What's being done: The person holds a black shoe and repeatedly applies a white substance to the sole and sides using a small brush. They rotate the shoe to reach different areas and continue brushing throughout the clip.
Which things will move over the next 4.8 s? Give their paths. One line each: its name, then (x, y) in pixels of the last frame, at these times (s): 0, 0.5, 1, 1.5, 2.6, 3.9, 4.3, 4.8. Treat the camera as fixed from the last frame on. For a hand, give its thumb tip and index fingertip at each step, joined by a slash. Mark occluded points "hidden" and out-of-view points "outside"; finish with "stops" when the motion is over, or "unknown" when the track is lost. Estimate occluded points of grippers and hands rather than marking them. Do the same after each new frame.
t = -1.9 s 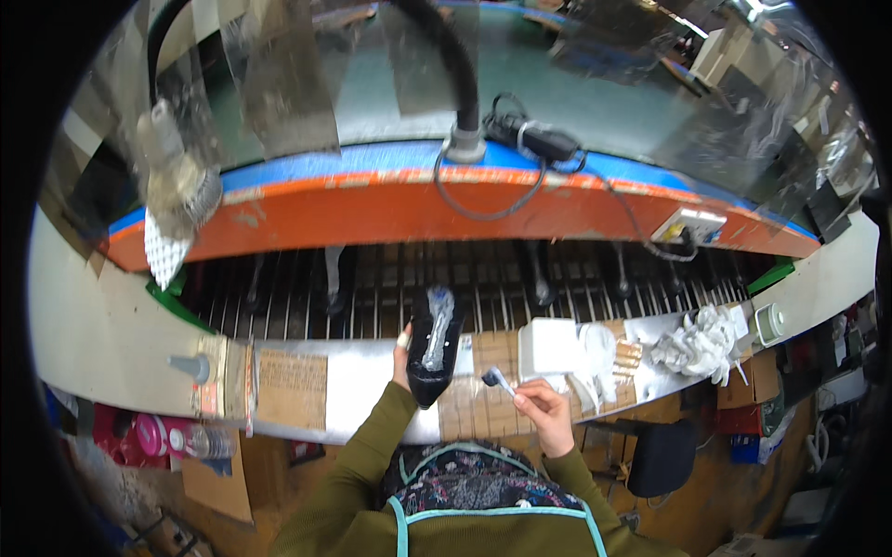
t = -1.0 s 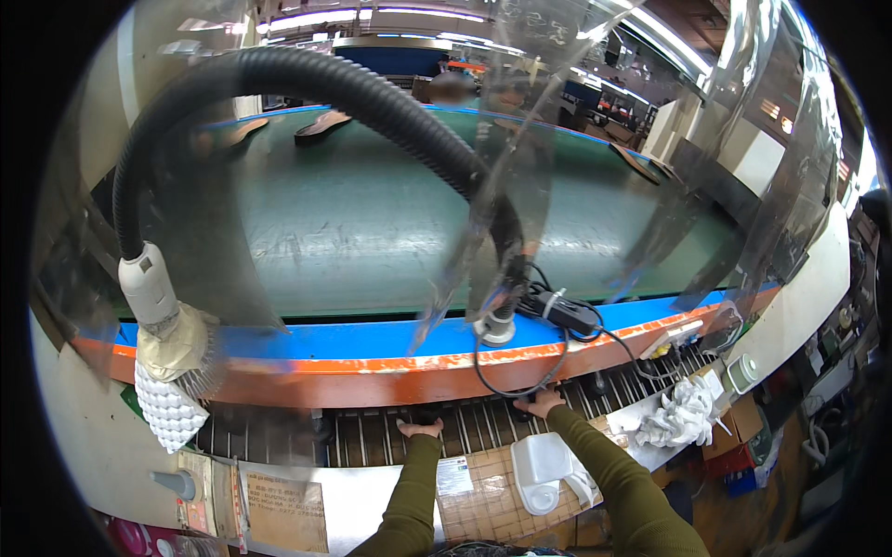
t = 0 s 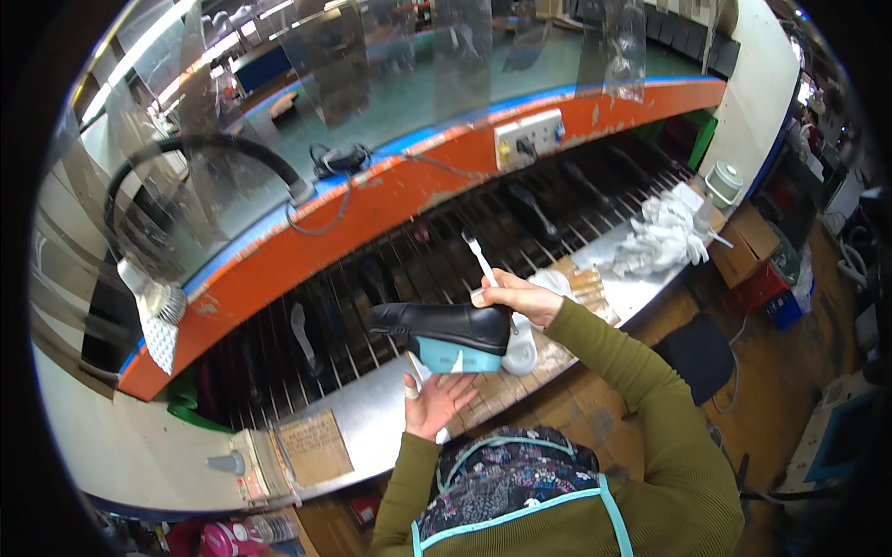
black shoe on a last, marked 43: (446, 334) (427, 439) (346, 419) (446, 398) (454, 398) (456, 379) (463, 367) (445, 369)
small white glue brush: (482, 262) (549, 350) (537, 353) (541, 346) (478, 281) (506, 344) (516, 311) (524, 381)
left hand: (403, 376)/(452, 359) (445, 490)/(389, 399) (390, 461)/(320, 408) (440, 393)/(411, 383) (460, 391)/(456, 396) (454, 372)/(451, 376) (456, 362)/(454, 364) (455, 370)/(447, 369)
right hand: (475, 298)/(478, 291) (558, 355)/(560, 354) (548, 353)/(550, 351) (553, 352)/(553, 350) (493, 288)/(490, 273) (524, 343)/(519, 331) (533, 322)/(529, 308) (537, 386)/(531, 374)

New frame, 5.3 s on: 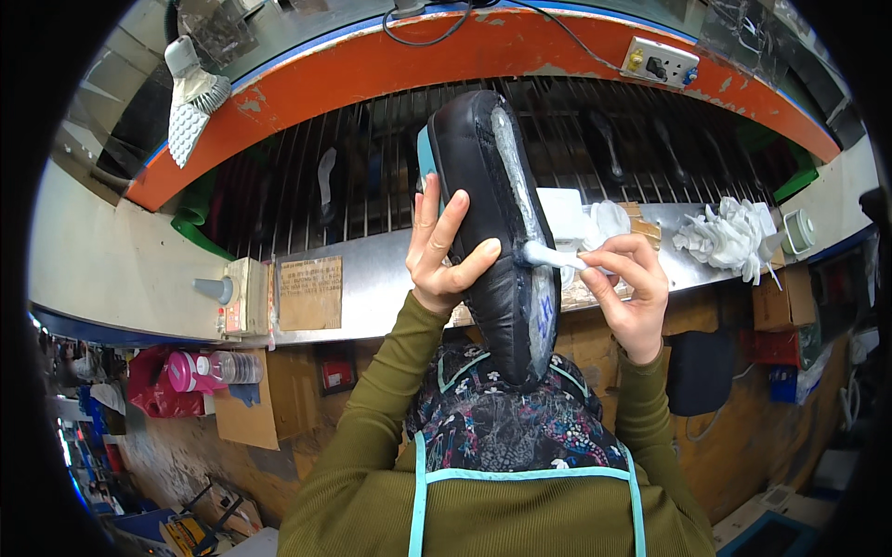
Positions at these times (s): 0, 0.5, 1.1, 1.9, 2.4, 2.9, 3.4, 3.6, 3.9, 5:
black shoe on a last, marked 43: (495, 237) (484, 239) (479, 237) (463, 246) (461, 246) (472, 253) (484, 247) (487, 240) (501, 243) (539, 257)
small white glue brush: (564, 260) (553, 302) (563, 309) (530, 258) (533, 263) (557, 314) (553, 276) (566, 282) (575, 270) (565, 212)
left hand: (497, 247)/(497, 242) (486, 236)/(481, 224) (480, 229)/(468, 195) (457, 240)/(457, 207) (456, 241)/(454, 206) (456, 251)/(454, 206) (466, 245)/(466, 201) (471, 242)/(469, 194) (486, 241)/(480, 193) (542, 335)/(562, 282)
right hand: (582, 274)/(585, 256) (569, 306)/(570, 291) (572, 320)/(570, 306) (548, 274)/(548, 261) (544, 279)/(542, 266) (565, 324)/(562, 312) (565, 286)/(562, 272) (573, 288)/(571, 274) (579, 278)/(577, 262) (568, 224)/(565, 208)

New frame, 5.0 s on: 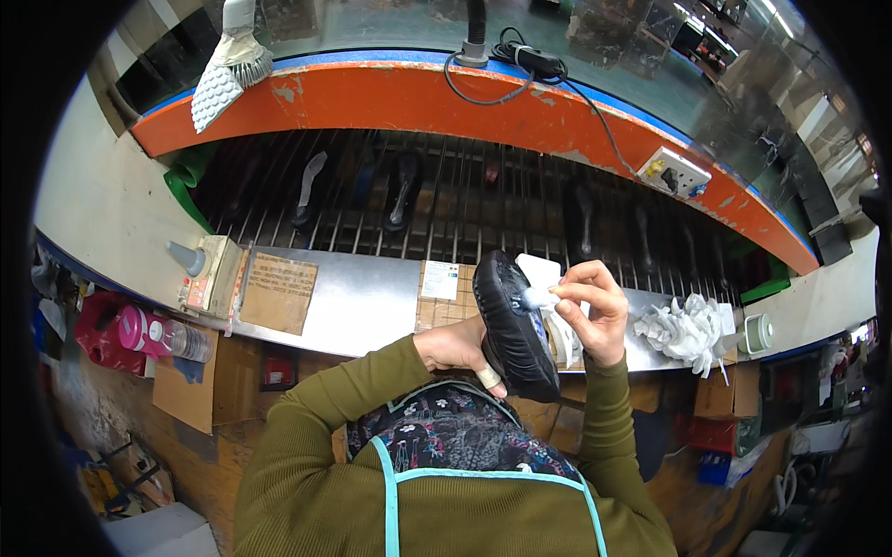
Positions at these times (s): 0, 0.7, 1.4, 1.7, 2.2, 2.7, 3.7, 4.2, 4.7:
black shoe on a last, marked 43: (514, 326) (487, 372) (378, 312) (356, 310) (438, 305) (485, 311) (475, 309) (474, 306) (469, 314)
small white glue brush: (552, 295) (533, 332) (542, 349) (537, 343) (543, 334) (527, 325) (528, 284) (523, 300) (514, 276)
left hand: (502, 397)/(529, 352) (492, 384)/(524, 366) (304, 286)/(403, 256) (316, 276)/(398, 276) (389, 276)/(424, 275) (472, 339)/(479, 281) (463, 332)/(471, 279) (458, 291)/(476, 271) (438, 276)/(473, 283)
right hand: (551, 307)/(553, 292) (547, 338)/(548, 323) (547, 355)/(548, 356) (544, 349)/(546, 350) (550, 345)/(550, 344) (536, 337)/(542, 324) (537, 297)/(544, 281) (532, 312)/(538, 295) (526, 295)/(526, 283)

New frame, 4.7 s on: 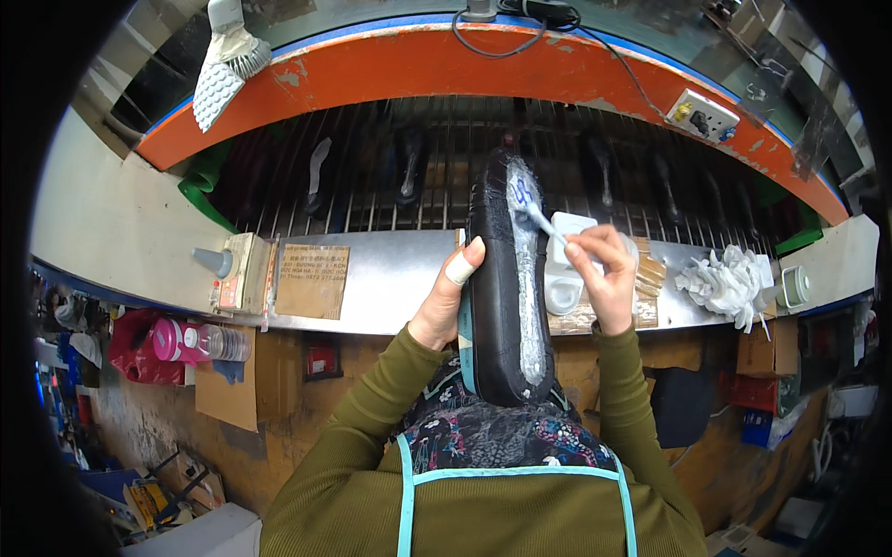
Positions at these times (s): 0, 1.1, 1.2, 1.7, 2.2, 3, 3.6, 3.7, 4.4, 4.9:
black shoe on a last, marked 43: (510, 276) (469, 283) (466, 272) (459, 261) (467, 267) (491, 294) (510, 347) (510, 356) (474, 330) (433, 263)
small white glue brush: (552, 233) (514, 283) (517, 289) (518, 319) (524, 329) (520, 310) (487, 321) (481, 327) (603, 284) (584, 306)
left hand: (475, 238)/(511, 243) (457, 265)/(465, 248) (452, 255)/(461, 239) (444, 234)/(452, 229) (449, 219)/(471, 232) (483, 241)/(524, 261) (534, 326)/(552, 378) (534, 332)/(547, 387) (457, 298)/(509, 325) (379, 240)/(428, 229)
right hand: (567, 251)/(566, 239) (532, 291)/(531, 279) (531, 298)/(530, 286) (531, 322)/(530, 309) (541, 330)/(540, 317) (545, 307)/(542, 291) (520, 310)/(511, 296) (516, 312)/(505, 297) (614, 291)/(611, 292) (585, 313)/(589, 313)

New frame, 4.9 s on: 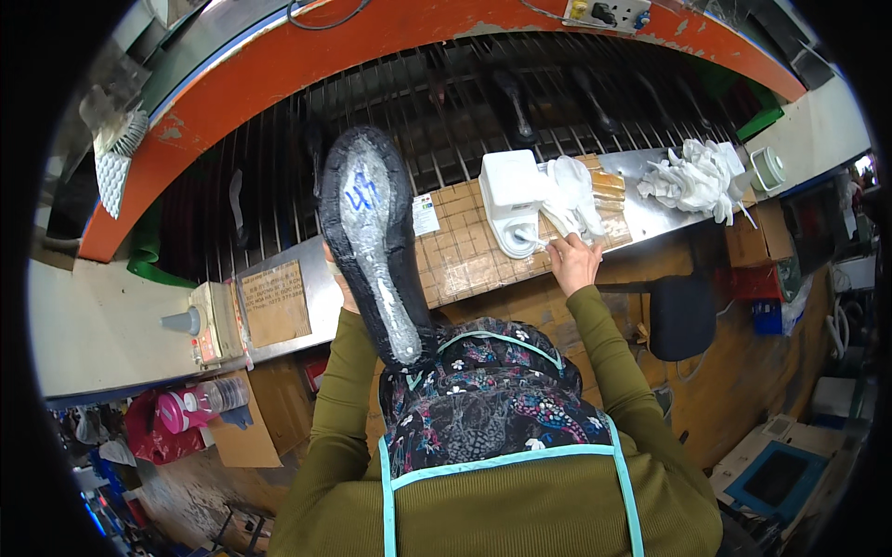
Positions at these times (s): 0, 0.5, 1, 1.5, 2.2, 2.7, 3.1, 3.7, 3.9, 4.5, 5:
black shoe on a last, marked 43: (376, 248) (434, 236) (419, 237) (419, 240) (428, 236) (367, 251) (342, 258) (364, 237) (374, 226) (442, 205) (425, 232)
small white glue brush: (544, 242) (476, 181) (443, 131) (434, 146) (452, 227) (553, 245) (562, 252) stops
white sole-shaped filler pad: hidden hidden hidden hidden hidden hidden hidden (565, 208) (571, 203) (486, 253) (429, 227)
left hand: (316, 245)/(360, 216) (377, 229)/(433, 204) (359, 226)/(417, 198) (359, 222)/(418, 200) (371, 208)/(429, 193) (319, 263)/(350, 234) (313, 263)/(352, 242) (313, 241)/(353, 212) (317, 223)/(364, 197) (378, 190)/(448, 168) (361, 229)/(413, 180)
right hand: (551, 248)/(555, 247) (508, 193)/(509, 185) (489, 154)/(494, 139) (479, 154)/(483, 144) (492, 235)/(493, 223) (558, 257)/(560, 254) (558, 210)/(561, 210) (570, 177)/(575, 169) (582, 188)/(583, 180) (490, 217)/(487, 194) (423, 167)/(430, 152)

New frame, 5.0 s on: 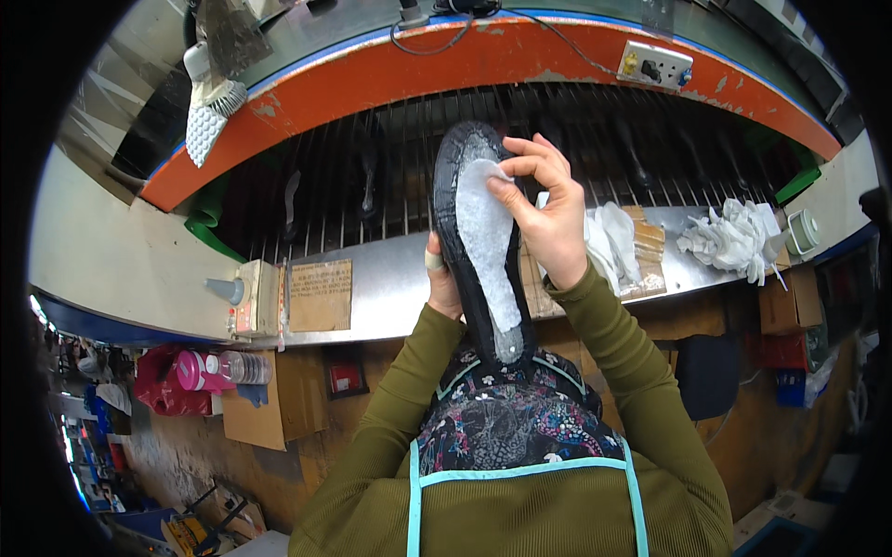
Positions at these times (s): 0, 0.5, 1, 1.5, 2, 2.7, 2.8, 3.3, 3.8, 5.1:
black shoe on a last, marked 43: (481, 246) (487, 243) (493, 248) (496, 251) (487, 248) (463, 263) (460, 260) (461, 257) (472, 257) (451, 249)
small white glue brush: (598, 287) (598, 287) (598, 287) (598, 287) (598, 287) (588, 290) (591, 287) (585, 292) (508, 235) (474, 241)
white sole-shaped filler pad: (486, 240) (495, 233) (496, 226) (501, 232) (491, 231) (460, 238) (458, 238) (462, 237) (478, 245) (455, 226)
left hand: (426, 231)/(476, 201) (435, 231)/(484, 206) (437, 219)/(499, 211) (440, 222)/(503, 211) (433, 220)/(494, 208) (400, 239)/(461, 224) (395, 240)/(456, 223) (398, 240)/(460, 222) (413, 239)/(476, 226) (393, 224)/(447, 207)
right hand: (491, 185)/(498, 174) (499, 172)/(521, 138) (512, 305)/(520, 297) (506, 312)/(520, 308) (514, 309)/(489, 285) (583, 292)/(588, 284) (589, 290)/(591, 285) (592, 293)/(586, 302) (530, 246)/(527, 230) (500, 255)/(497, 237)

